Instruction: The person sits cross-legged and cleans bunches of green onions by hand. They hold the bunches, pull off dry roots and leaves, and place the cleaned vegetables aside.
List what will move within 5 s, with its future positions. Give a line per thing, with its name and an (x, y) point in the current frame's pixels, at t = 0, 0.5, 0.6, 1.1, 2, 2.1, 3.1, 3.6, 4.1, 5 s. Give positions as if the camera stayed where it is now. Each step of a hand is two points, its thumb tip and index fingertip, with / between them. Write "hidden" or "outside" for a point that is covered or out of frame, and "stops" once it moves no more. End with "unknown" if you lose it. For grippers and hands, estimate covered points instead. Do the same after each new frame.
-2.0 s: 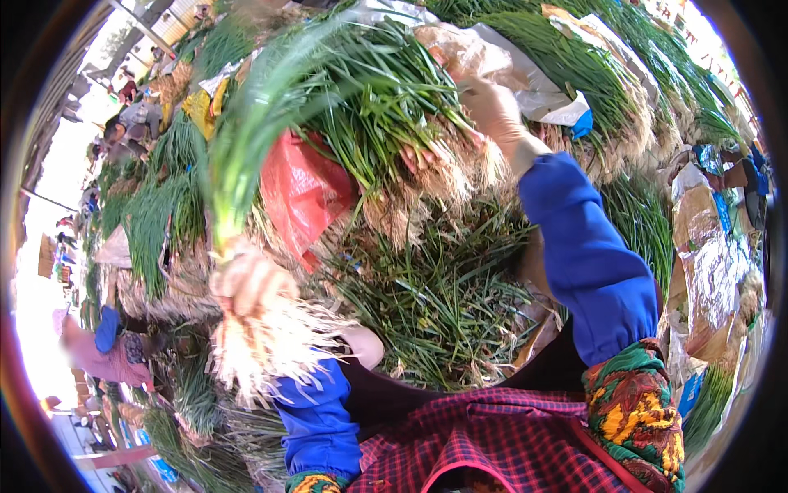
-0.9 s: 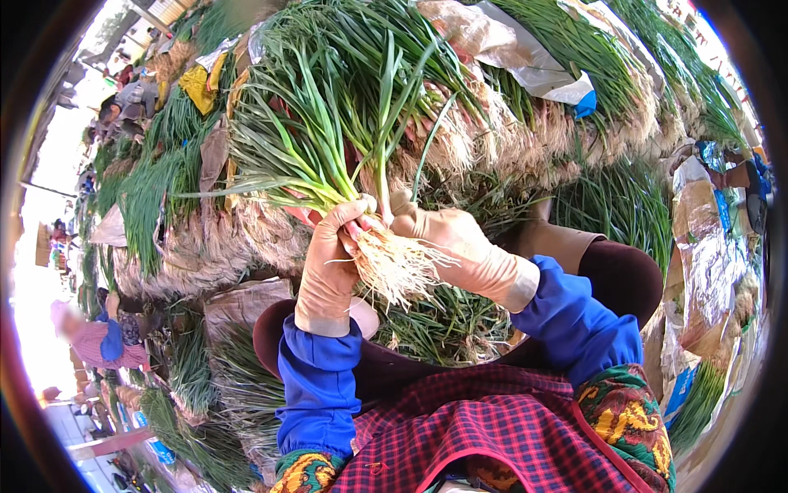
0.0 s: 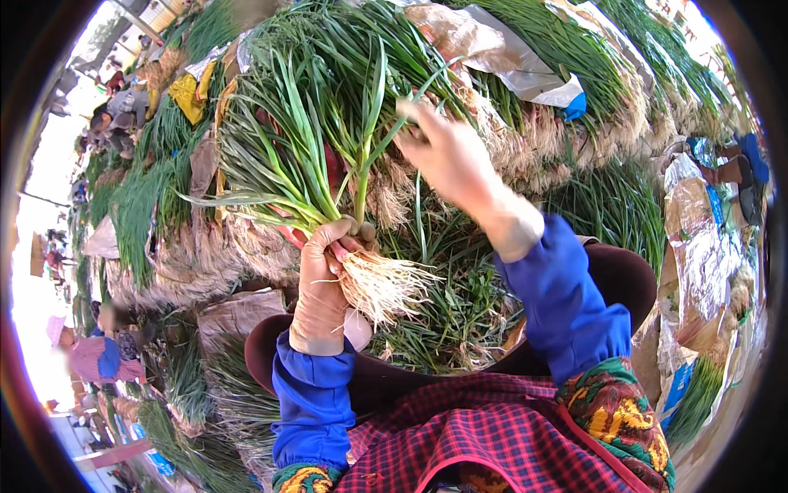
bunch of green onions: (323, 212) (272, 211) (304, 203) (331, 207) (324, 215) (324, 207) (299, 192) (283, 206) (319, 207) (310, 213)
single green onion: hidden (446, 109) (446, 109) (387, 162) (356, 179) (357, 169) hidden hidden hidden hidden
single green onion: hidden hidden hidden hidden hidden hidden hidden (427, 59) (385, 154) (341, 164)
left hand: (341, 225)/(345, 232) (258, 228)/(288, 205) (285, 221)/(331, 184) (336, 217)/(349, 213) (331, 226)/(351, 227) (329, 222)/(354, 222) (286, 222)/(316, 199) (281, 231)/(306, 221) (330, 218)/(340, 217) (315, 231)/(337, 231)
right hand: (400, 155)/(398, 128) (471, 199)/(478, 198) (478, 139)/(484, 140) (419, 238)/(415, 217) (427, 274)/(423, 266) (378, 215)/(361, 202) (458, 145)/(463, 135) (451, 78)/(455, 81) (393, 227)/(396, 212) (385, 262)/(392, 252)

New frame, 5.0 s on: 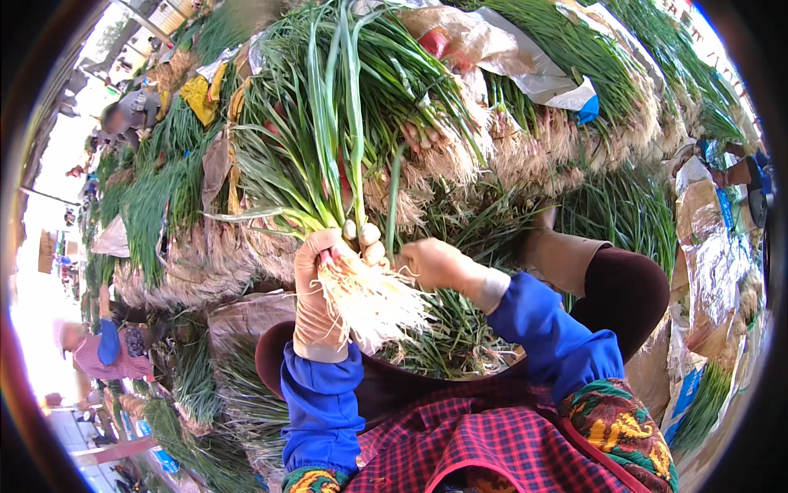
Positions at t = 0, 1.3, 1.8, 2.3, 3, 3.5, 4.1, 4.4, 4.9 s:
bunch of green onions: (326, 216) (301, 216) (307, 222) (311, 223) (340, 217) (339, 236) (336, 232) (327, 239) (324, 237)
single green onion: hidden hidden (413, 111) (489, 104) (403, 168) (374, 197) (373, 173) (362, 177) (357, 178)
left hand: (332, 234)/(353, 234) (290, 235)/(327, 209) (298, 234)/(337, 210) (296, 233)/(335, 212) (337, 239)/(368, 227) (346, 244)/(380, 239) (347, 248)/(366, 244) (339, 250)/(360, 248) (322, 251)/(351, 248)
right hand: (398, 266)/(405, 255) (447, 151)/(450, 150) (423, 144)/(432, 144) (540, 125)/(536, 122) (439, 219)/(444, 209) (410, 296)/(405, 282) (378, 202)/(374, 216) (398, 186)/(388, 193) (358, 229)/(354, 228)

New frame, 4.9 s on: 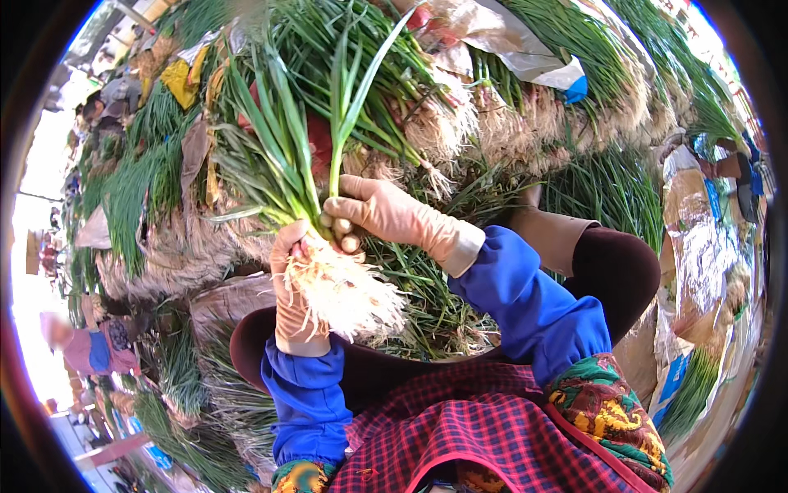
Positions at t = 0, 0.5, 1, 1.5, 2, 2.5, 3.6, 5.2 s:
bunch of green onions: (302, 210) (297, 211) (315, 210) (276, 215) (275, 234) (292, 223) (319, 211) (262, 212)
single green onion: (396, 145) (392, 146) (342, 171) hidden hidden hidden hidden hidden
single green onion: hidden hidden (378, 150) (370, 149) (394, 275) hidden hidden hidden
left hand: (300, 224)/(330, 221) (292, 226)/(335, 209) (314, 221)/(344, 214) (272, 235)/(299, 213) (269, 244)/(296, 222) (286, 239)/(314, 227) (320, 225)/(343, 219) (251, 251)/(270, 220)
right hand: (339, 201)/(335, 202) (431, 171)/(433, 172) (399, 219)/(393, 203) (392, 184)/(401, 166) (434, 272)/(430, 255) (332, 207)/(347, 204) (383, 215)/(381, 220) (438, 220)/(437, 218)

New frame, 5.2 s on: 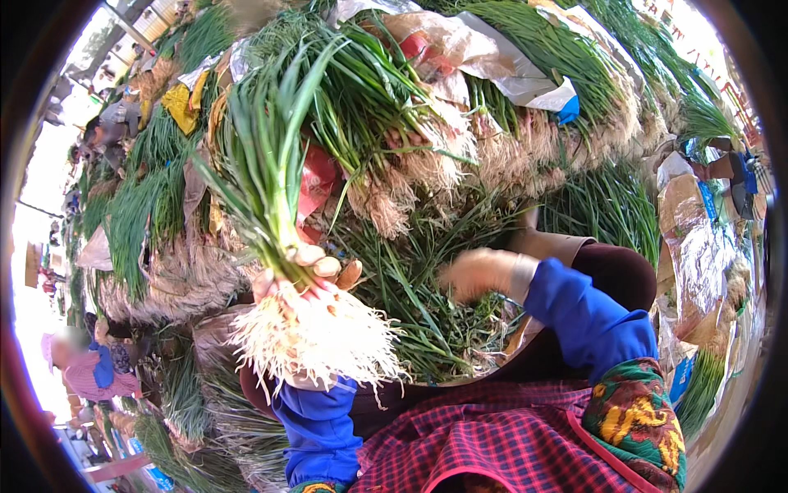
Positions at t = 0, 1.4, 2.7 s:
bunch of green onions: (281, 240) (319, 219) (312, 246)
left hand: (271, 277)/(289, 248) (328, 254)/(354, 238) (319, 266)/(345, 248)
right hand: (446, 245)/(446, 242) (447, 132)/(450, 133) (540, 175)/(533, 158)

